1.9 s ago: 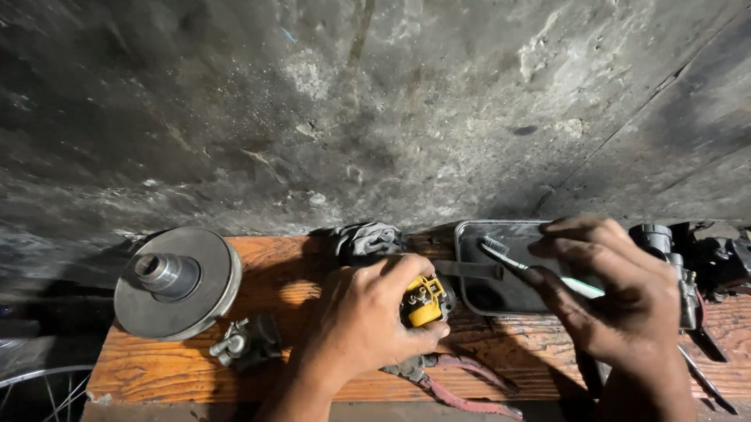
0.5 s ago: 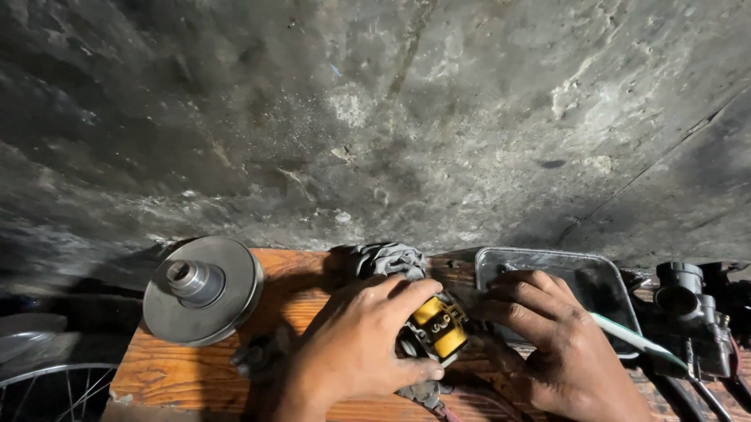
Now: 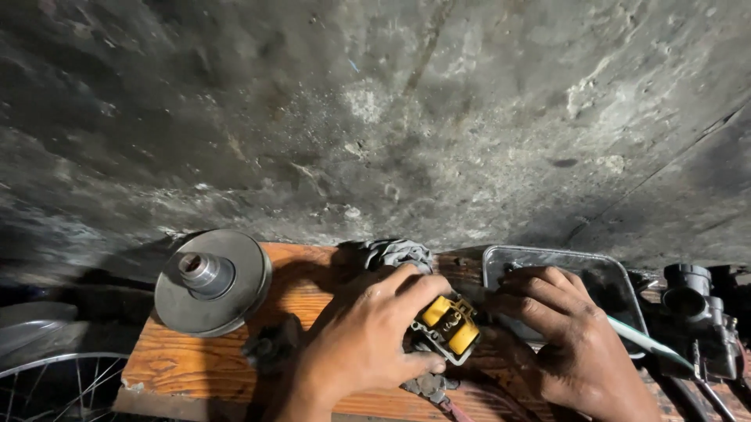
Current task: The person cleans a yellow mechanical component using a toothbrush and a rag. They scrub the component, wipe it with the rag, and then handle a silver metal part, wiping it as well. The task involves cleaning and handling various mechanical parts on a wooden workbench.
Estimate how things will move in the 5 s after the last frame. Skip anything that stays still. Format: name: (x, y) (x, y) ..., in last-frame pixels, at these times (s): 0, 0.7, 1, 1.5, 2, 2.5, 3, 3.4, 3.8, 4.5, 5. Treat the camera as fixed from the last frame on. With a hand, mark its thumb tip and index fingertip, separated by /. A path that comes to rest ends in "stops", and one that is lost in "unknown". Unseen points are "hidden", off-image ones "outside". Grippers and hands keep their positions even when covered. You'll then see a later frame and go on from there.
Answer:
gray rag: (397, 256) (397, 256) (397, 256) (405, 261) (402, 263) (410, 290) (417, 286) (418, 285) (413, 287) (422, 282) (420, 275)
left hand: (439, 369)/(448, 292) (431, 337)/(426, 333) (435, 333)/(425, 339) (405, 282)/(392, 247) (396, 274)/(396, 268) (413, 337)/(404, 339) (412, 334)/(434, 324) (412, 329)/(412, 343) (395, 315)/(405, 325) (406, 307)/(421, 313) (419, 298)/(427, 307)
right hand: (495, 346)/(483, 300) (493, 357)/(480, 314) (490, 356)/(478, 310) (491, 341)/(486, 311) (498, 339)/(488, 317) (462, 375)/(447, 294) (457, 372)/(461, 302) (446, 372)/(460, 301) (450, 369)/(463, 300) (448, 372)/(463, 300) (463, 362)/(461, 299)

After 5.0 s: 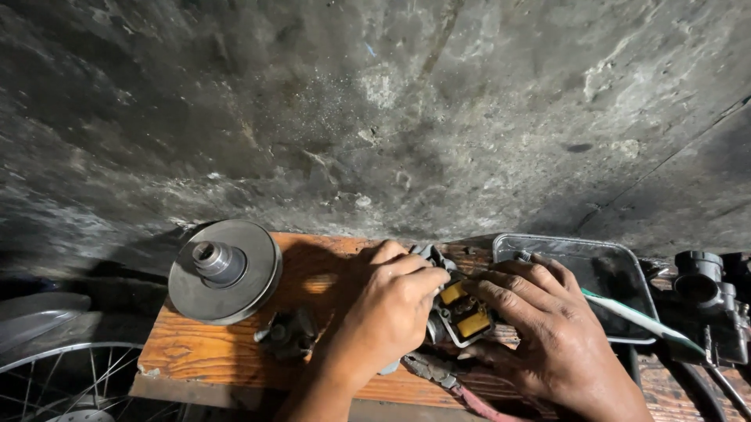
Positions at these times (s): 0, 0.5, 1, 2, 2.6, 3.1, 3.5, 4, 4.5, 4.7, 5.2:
gray rag: (432, 260) (417, 268) (421, 268) (419, 266) (426, 279) (413, 259) (399, 241) (398, 241) (402, 245) (363, 243) (363, 243)
left hand: (431, 283)/(438, 292) (416, 311)/(417, 314) (409, 270)/(419, 260) (433, 318)/(427, 324) (445, 365)/(435, 361) (382, 239)/(390, 221) (373, 224)/(374, 212) (402, 253)/(398, 222) (388, 243)/(388, 221) (424, 277)/(416, 226) (454, 349)/(491, 282)
right hand: (474, 346)/(473, 284) (471, 349)/(472, 283) (468, 351)/(473, 283) (462, 343)/(478, 283) (462, 338)/(478, 283) (456, 343)/(479, 285) (469, 347)/(478, 281) (500, 349)/(490, 274) (532, 309)/(532, 261) (535, 310)/(523, 279) (484, 382)/(466, 336)

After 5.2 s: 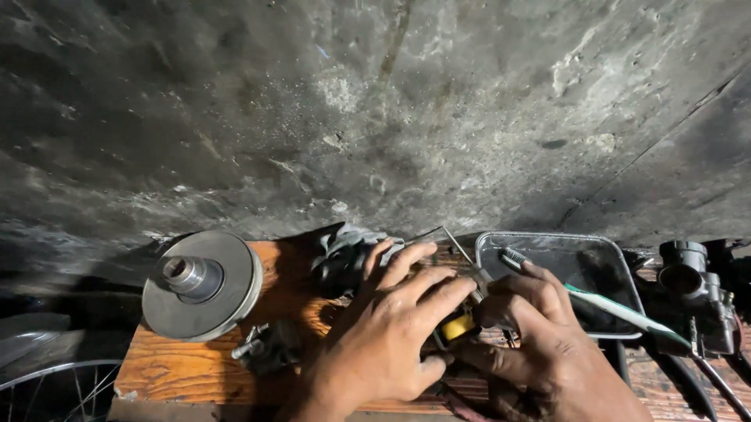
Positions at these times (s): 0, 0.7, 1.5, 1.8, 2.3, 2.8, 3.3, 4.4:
carburetor body with yellow floats: (458, 321) (454, 317) (428, 296) (343, 249) (321, 228) (367, 258) (397, 268) (373, 248)
gray rag: (345, 258) (345, 258) (345, 258) (358, 265) (375, 274) (428, 272) (440, 289) (401, 291)
left hand: (437, 357)/(471, 287) (456, 372)/(465, 281) (439, 339)/(418, 267) (354, 294)/(318, 209) (332, 263)/(272, 192) (367, 302)/(337, 216) (394, 309)/(374, 228) (377, 289)/(345, 227)
right hand: (466, 392)/(447, 345) (523, 316)/(531, 306) (518, 296)/(522, 265) (461, 291)/(466, 271) (406, 296)/(400, 257) (461, 241)/(467, 237) (446, 258)/(426, 239) (415, 274)/(407, 245)

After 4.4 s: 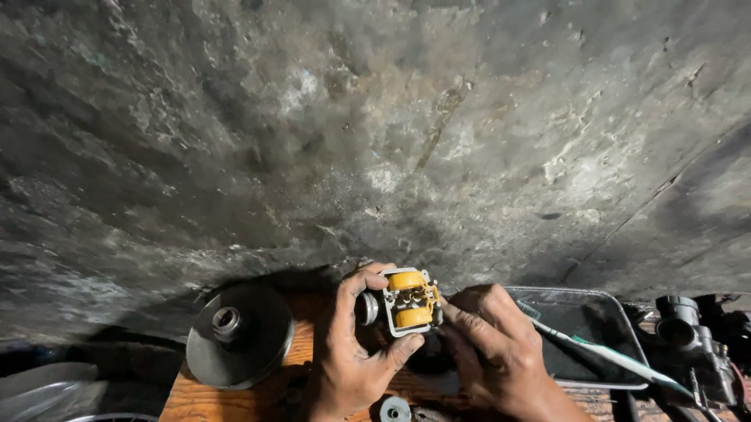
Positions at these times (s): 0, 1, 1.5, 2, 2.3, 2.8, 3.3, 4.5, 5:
carburetor body with yellow floats: (407, 301) (407, 300) (404, 301) (397, 290) (413, 301) (440, 348) (421, 344) (474, 376) (465, 379)
gray rag: (440, 336) (441, 338) (437, 340) (420, 350) (448, 342) (462, 294) (436, 294) (446, 305) (446, 305)
left hand: (415, 336)/(385, 284) (418, 334)/(383, 284) (415, 340)/(382, 286) (403, 329)/(364, 271) (429, 338)/(380, 276) (450, 386)/(425, 318) (422, 385)/(404, 303) (482, 413)/(473, 339) outside/(468, 336)
right hand: (443, 324)/(437, 299) (462, 330)/(446, 309) (455, 332)/(442, 293) (431, 335)/(431, 334) (453, 322)/(459, 316) (487, 310)/(484, 265) (462, 341)/(441, 316) (545, 413)/(487, 337) (522, 394)/(481, 344)

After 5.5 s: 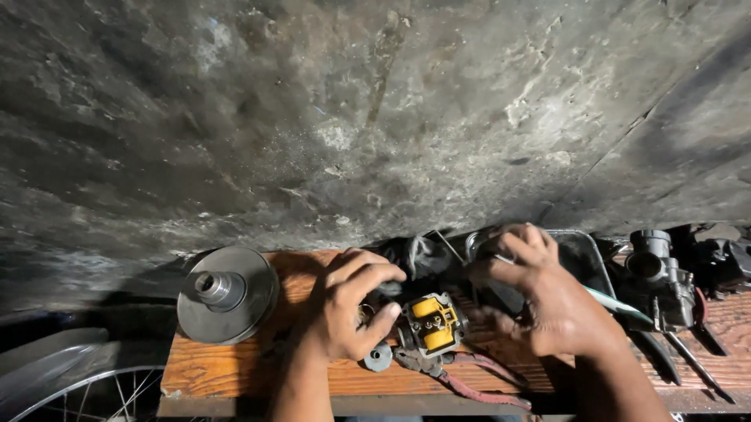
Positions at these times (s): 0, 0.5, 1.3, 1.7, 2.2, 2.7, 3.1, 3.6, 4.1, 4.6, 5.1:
gray rag: (413, 260) (407, 262) (408, 267) (424, 256) (417, 262) (416, 259) (419, 263) (426, 274) stops
left hand: (398, 304)/(403, 279) (374, 280)/(377, 258) (387, 268)/(387, 272) (435, 307)/(441, 305) (404, 316)/(414, 319) (423, 305)/(431, 302) (401, 310)/(413, 316) (439, 331)/(450, 329) (440, 348)/(448, 340) (419, 342)/(417, 337) (459, 370)/(460, 351)
right hand: (508, 326)/(482, 276) (460, 356)/(435, 281) (453, 350)/(436, 293) (461, 349)/(444, 300) (451, 348)/(436, 295) (462, 350)/(448, 299) (456, 352)/(437, 294) (457, 354)/(442, 298) (460, 356)/(453, 305) stops

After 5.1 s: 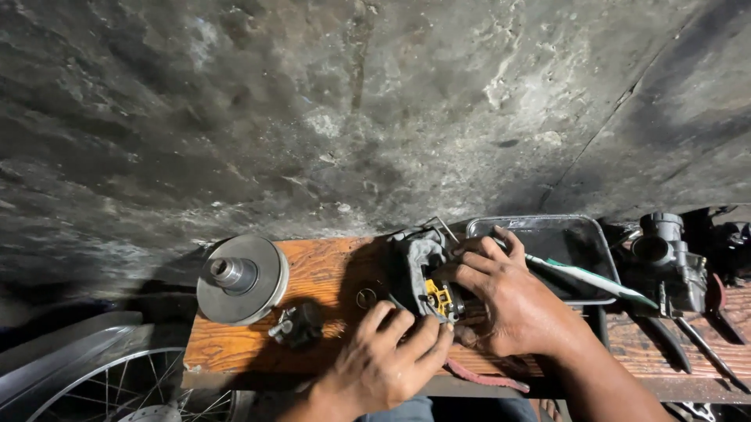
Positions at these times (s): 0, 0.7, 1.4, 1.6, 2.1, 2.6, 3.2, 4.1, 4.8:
gray rag: (418, 259) (416, 262) (387, 250) (385, 254) stops
silver metal carburetor bowl: (297, 325) (297, 325) (297, 325) (297, 325) (297, 325) (293, 329) (267, 358) (270, 380) (350, 344)
left hand: (444, 344)/(448, 327) (413, 348)/(419, 330) (328, 243)/(338, 232) (320, 260)/(333, 259) (297, 324)/(290, 275) (302, 358)/(280, 301) (279, 377)/(255, 334) (269, 407)/(238, 351) (329, 373)/(334, 310)
right hand: (461, 338)/(452, 288) (455, 336)/(448, 285) (458, 332)/(455, 291) (456, 332)/(454, 288) (450, 340)/(438, 280) (470, 335)/(451, 270) (333, 381)/(320, 339) (298, 394)/(288, 338) (360, 380)/(378, 323)

